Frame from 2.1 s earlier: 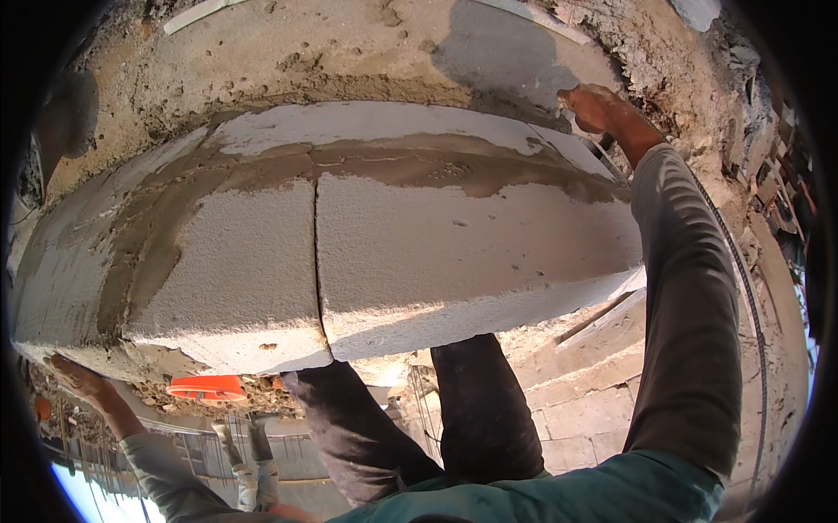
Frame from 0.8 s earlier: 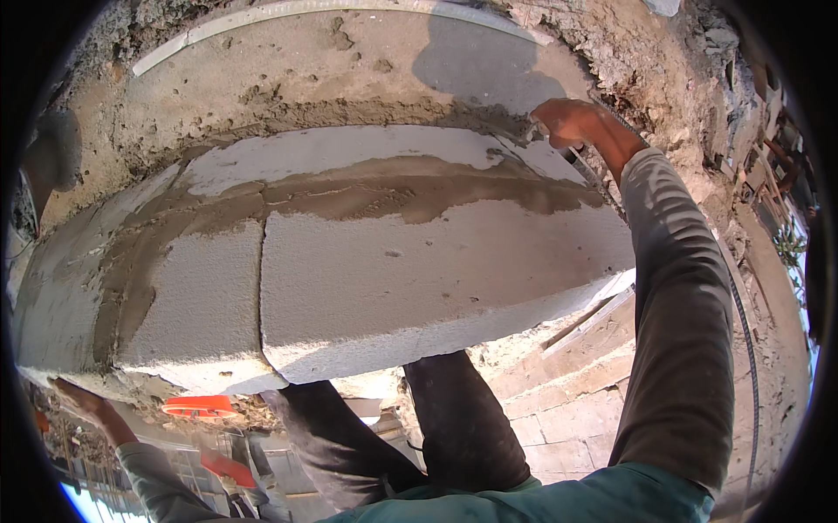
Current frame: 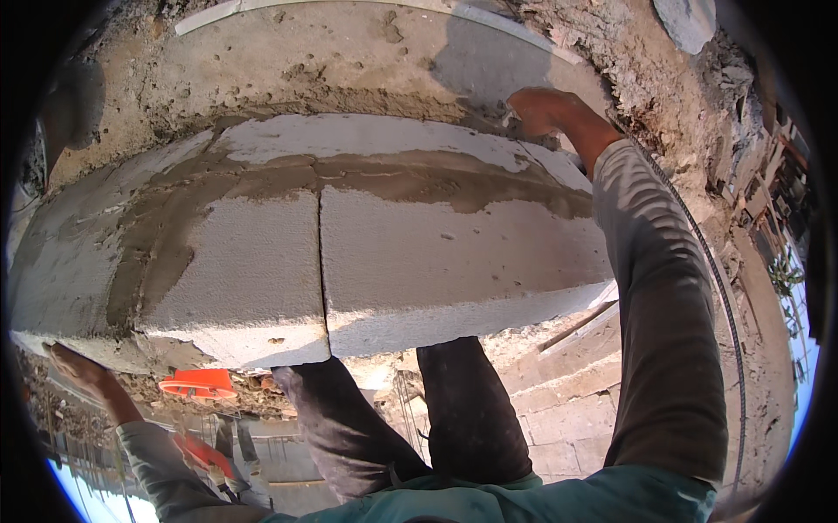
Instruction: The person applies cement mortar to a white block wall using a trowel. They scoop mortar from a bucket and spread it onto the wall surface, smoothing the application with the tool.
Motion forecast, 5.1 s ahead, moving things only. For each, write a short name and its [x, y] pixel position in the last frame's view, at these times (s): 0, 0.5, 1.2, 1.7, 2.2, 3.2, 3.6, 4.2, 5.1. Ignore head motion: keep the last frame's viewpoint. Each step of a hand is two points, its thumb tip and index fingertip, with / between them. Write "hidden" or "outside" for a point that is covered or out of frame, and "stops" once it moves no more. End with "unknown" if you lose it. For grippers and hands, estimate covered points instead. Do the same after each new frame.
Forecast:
metal trowel with wooden handle: [508, 120] [435, 109] [526, 106] [349, 83] [529, 114] [582, 158] [528, 142] [358, 113] [261, 94]
left hand: [51, 348]/[45, 338] [54, 343]/[45, 337] [53, 351]/[45, 339] [52, 359]/[46, 344] [50, 371]/[43, 359] unknown
right hand: [537, 127]/[523, 118] [477, 106]/[459, 97] [545, 131]/[550, 118] [384, 95]/[384, 82] [554, 124]/[556, 112] [584, 155]/[594, 158] [539, 148]/[558, 149] [372, 112]/[401, 105] [276, 81]/[260, 71]

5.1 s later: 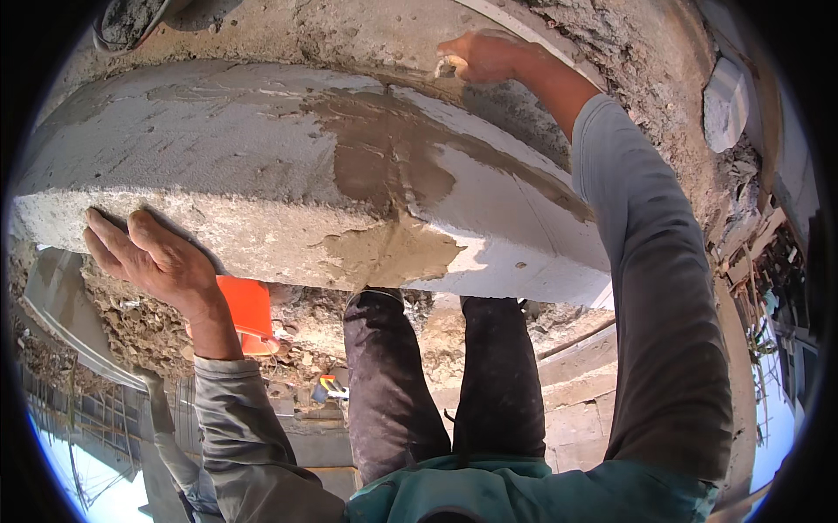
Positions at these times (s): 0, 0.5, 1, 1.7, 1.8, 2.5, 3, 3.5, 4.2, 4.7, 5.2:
metal trowel with wooden handle: [439, 72] [628, 201] [614, 192] [585, 164] [573, 151] [623, 184] [581, 168] [511, 109] [504, 44] [506, 62] [381, 12]
left hand: [134, 217]/[95, 212] [112, 223]/[82, 214] [102, 261]/[55, 244] [111, 234]/[87, 215] [107, 238]/[76, 223] unknown
right hand: [462, 70]/[442, 53] [644, 217]/[644, 214] [626, 203]/[622, 197] [597, 166]/[595, 163] [580, 153]/[579, 150] [627, 193]/[624, 185] [583, 171]/[583, 171] [506, 117]/[524, 114] [520, 100]/[523, 76] [518, 110]/[522, 88] [438, 49]/[421, 23]

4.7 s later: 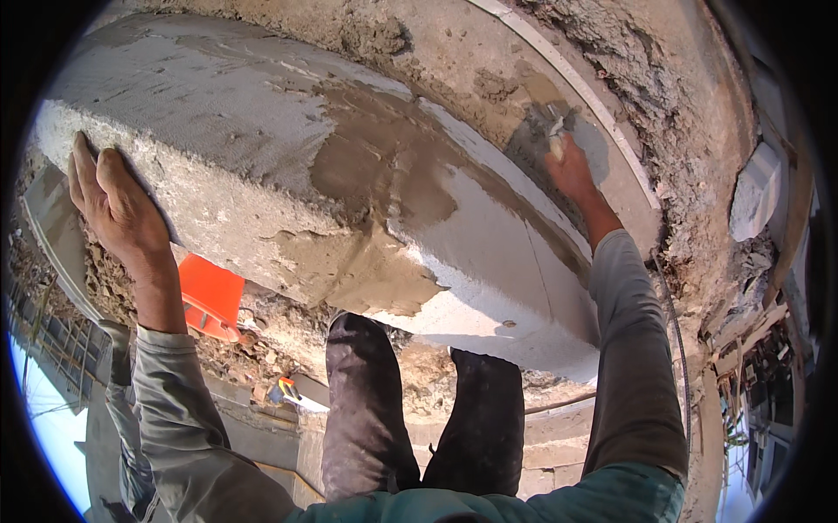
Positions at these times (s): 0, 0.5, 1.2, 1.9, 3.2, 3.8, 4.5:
metal trowel with wooden handle: [547, 107] [435, 23] [450, 80] [523, 82] [523, 51] [451, 70] [549, 156]
left hand: [108, 152]/[83, 131] [124, 151]/[93, 128] [103, 161]/[83, 133] [103, 156]/[85, 130] [109, 157]/[85, 131] [100, 166]/[83, 136] [94, 168]/[79, 141]
right hand: [547, 159]/[557, 139] [482, 75]/[472, 45] [476, 98]/[487, 98] [538, 140]/[548, 135] [533, 99]/[544, 88] [470, 96]/[484, 94] [560, 175]/[569, 171]

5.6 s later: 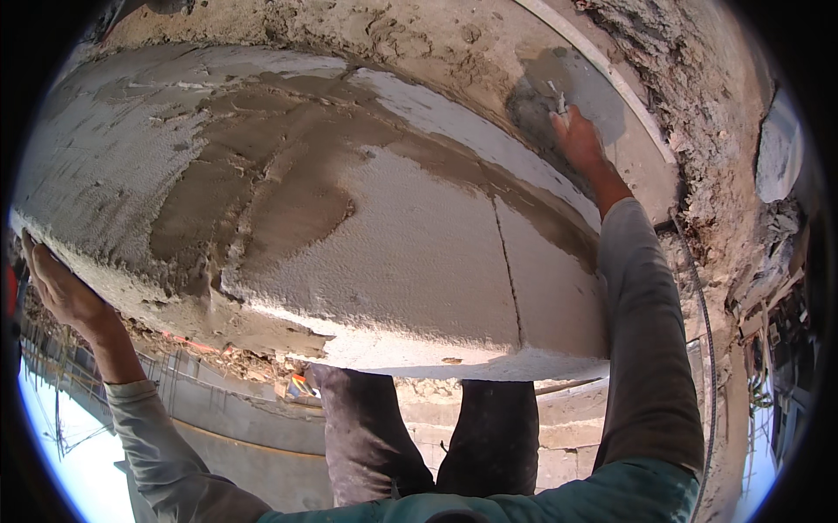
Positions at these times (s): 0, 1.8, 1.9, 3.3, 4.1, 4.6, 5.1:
metal trowel with wooden handle: [553, 89] [620, 137] [609, 139] [518, 382] [630, 438] [247, 514] [138, 391]
left hand: [38, 256]/[28, 229] [34, 237]/[30, 216] [35, 234]/[32, 212] [294, 417]/[290, 402] outside unknown
right hand: [550, 116]/[563, 110] [624, 174]/[630, 163] [622, 175]/[629, 166] [542, 429]/[569, 413] [611, 458]/[665, 433] [355, 522]/outside [223, 451]/[249, 459]

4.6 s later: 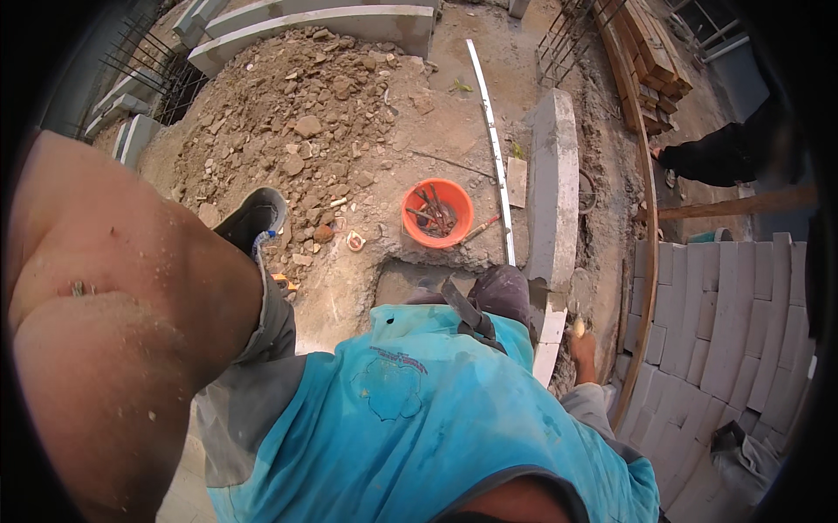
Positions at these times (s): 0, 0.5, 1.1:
metal trowel with wooden handle: [579, 307] [561, 267] [539, 98]
right hand: [567, 331]/[576, 341] [558, 294]/[567, 304] [550, 114]/[562, 121]

